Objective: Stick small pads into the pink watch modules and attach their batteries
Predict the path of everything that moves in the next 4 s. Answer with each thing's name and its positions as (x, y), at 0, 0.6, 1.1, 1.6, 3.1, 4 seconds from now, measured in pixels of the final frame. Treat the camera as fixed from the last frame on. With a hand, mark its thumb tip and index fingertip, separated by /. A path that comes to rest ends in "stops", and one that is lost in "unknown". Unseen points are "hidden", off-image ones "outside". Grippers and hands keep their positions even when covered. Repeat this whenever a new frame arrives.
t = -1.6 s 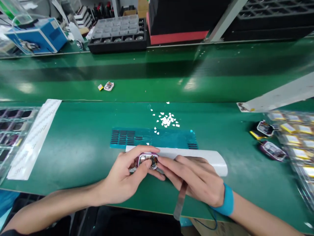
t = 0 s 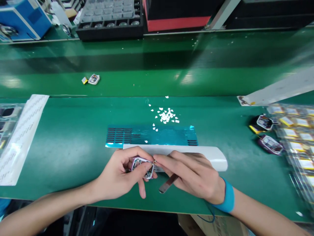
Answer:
metal tweezers: (169, 182) (169, 190) (164, 180) (196, 119) (165, 175) (168, 185)
left hand: (154, 164)/(153, 167) (152, 158)/(152, 165) (150, 162)/(152, 167) (152, 161)/(152, 160) (149, 162)/(148, 157) (146, 167)/(142, 172)
right hand: (170, 160)/(155, 158) (167, 170)/(153, 164) (173, 161)/(153, 158) (182, 121)/(178, 119) (171, 161)/(155, 154) (159, 173)/(147, 161)

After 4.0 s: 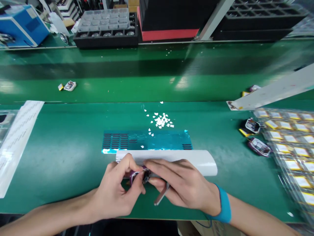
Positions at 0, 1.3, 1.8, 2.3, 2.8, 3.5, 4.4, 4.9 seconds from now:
pink watch module with battery: (139, 175) (144, 174) (145, 174) (146, 176) (145, 180) (149, 180) stops
metal tweezers: (163, 191) (172, 148) (169, 147) (169, 145) (185, 135) (175, 154) (171, 153) (173, 157)
white pad backing sheet: (167, 159) (167, 159) (167, 159) (165, 165) (165, 168) stops
left hand: (142, 173)/(137, 178) (145, 173)/(149, 173) (145, 173)/(150, 174) (146, 175)/(152, 178) (146, 179)/(153, 179) (156, 192)/(160, 182) (157, 193)/(162, 181) (150, 176)/(161, 181)
right hand: (155, 179)/(143, 167) (161, 149)/(165, 158) (158, 149)/(163, 157) (159, 144)/(165, 156) (181, 127)/(176, 141) (170, 152)/(164, 165) (163, 151)/(159, 164) (165, 159)/(160, 171)

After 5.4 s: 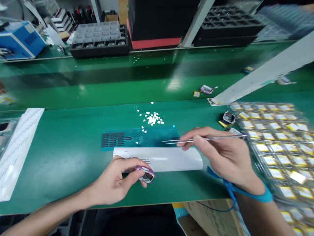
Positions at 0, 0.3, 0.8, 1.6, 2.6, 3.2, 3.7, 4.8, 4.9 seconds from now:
pink watch module with battery: (145, 174) (172, 192) (178, 164) hidden (124, 134) (122, 136) (123, 134) (95, 94) (97, 91)
metal tweezers: (204, 139) (207, 133) (205, 138) (198, 126) (156, 167) (154, 170) (155, 167) (173, 164) hidden
left hand: (145, 168)/(152, 175) (163, 180)/(167, 186) (174, 156)/(179, 141) (168, 163)/(183, 166) (129, 135)/(120, 143) (131, 136)/(119, 145) (132, 134)/(124, 135) (97, 97)/(94, 93) (95, 97)/(93, 93)
right hand: (192, 134)/(184, 148) (200, 129)/(192, 136) (195, 137)/(187, 143) (180, 122)/(165, 113) (149, 164)/(140, 157) (151, 167)/(140, 160) (149, 165)/(140, 159) (154, 154)/(146, 146) (159, 151)/(150, 146)

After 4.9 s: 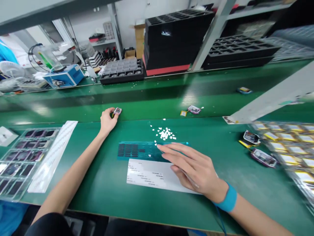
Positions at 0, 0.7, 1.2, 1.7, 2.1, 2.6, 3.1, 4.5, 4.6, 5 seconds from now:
pink watch module with battery: (118, 111) (109, 113) (108, 116) stops
pink watch module with battery: (194, 109) (187, 109) (143, 149) (144, 169) (146, 195) outside (145, 163) (140, 159) stops
metal tweezers: hidden hidden hidden (159, 176) (158, 180) (176, 188) (163, 159) (164, 184) (162, 187) (168, 182)
left hand: (116, 115)/(115, 112) (118, 121)/(119, 125) (144, 150)/(146, 140) unknown
right hand: (169, 165)/(161, 160) (186, 112)/(187, 106) (159, 149)/(147, 136) (156, 159)/(144, 150) (154, 160)/(143, 155) (163, 175)/(149, 155) (147, 163)/(148, 165) (154, 166)/(145, 156) (157, 168)/(144, 157) (153, 162)/(147, 158)

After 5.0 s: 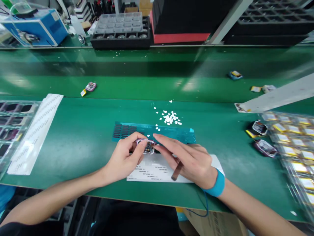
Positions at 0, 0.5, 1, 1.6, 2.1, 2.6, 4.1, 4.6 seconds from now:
pink watch module with battery: (148, 147) (148, 151) (148, 153) (148, 151) (148, 151) (144, 157) (163, 179) (165, 185)
metal tweezers: (178, 170) (174, 166) (168, 170) (177, 135) (165, 167) (156, 174) (208, 176) (199, 177)
left hand: (148, 141)/(148, 147) (150, 147)/(158, 147) (149, 148)/(157, 149) (148, 146)/(150, 146) (147, 147)/(148, 146) (145, 153)/(150, 154) (163, 177)/(162, 177) (165, 183)/(167, 180)
right hand: (160, 147)/(153, 142) (163, 146)/(156, 143) (166, 151)/(152, 143) (183, 129)/(166, 116) (167, 151)/(153, 142) (159, 157)/(148, 147) (207, 157)/(184, 174) (196, 160)/(175, 174)

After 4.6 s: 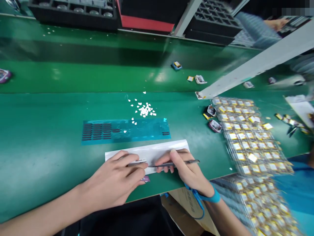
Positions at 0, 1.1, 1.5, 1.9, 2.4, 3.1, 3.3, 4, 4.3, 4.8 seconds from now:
pink watch module with battery: (145, 179) (137, 167) (136, 166) (136, 167) (136, 168) (133, 156) (134, 156) (167, 146) (166, 141) (176, 143)
metal tweezers: (174, 164) (178, 161) (167, 156) (166, 157) (166, 156) (194, 162) (215, 139) (197, 131) (198, 133) (209, 131)
left hand: (145, 178)/(147, 173) (142, 177)/(150, 159) (141, 176)/(149, 154) (141, 177)/(150, 157) (142, 177)/(153, 163) (132, 157)/(141, 147) (130, 153)/(139, 147) (161, 145)/(167, 141) (160, 141)/(163, 139) (163, 143)/(169, 144)
right hand: (170, 149)/(153, 165) (179, 138)/(150, 162) (165, 136)/(142, 161) (164, 135)/(143, 163) (165, 136)/(143, 163) (180, 154)/(159, 150) (185, 134)/(182, 133) (182, 133)/(175, 131) (182, 134)/(175, 133) (186, 125)/(180, 123)

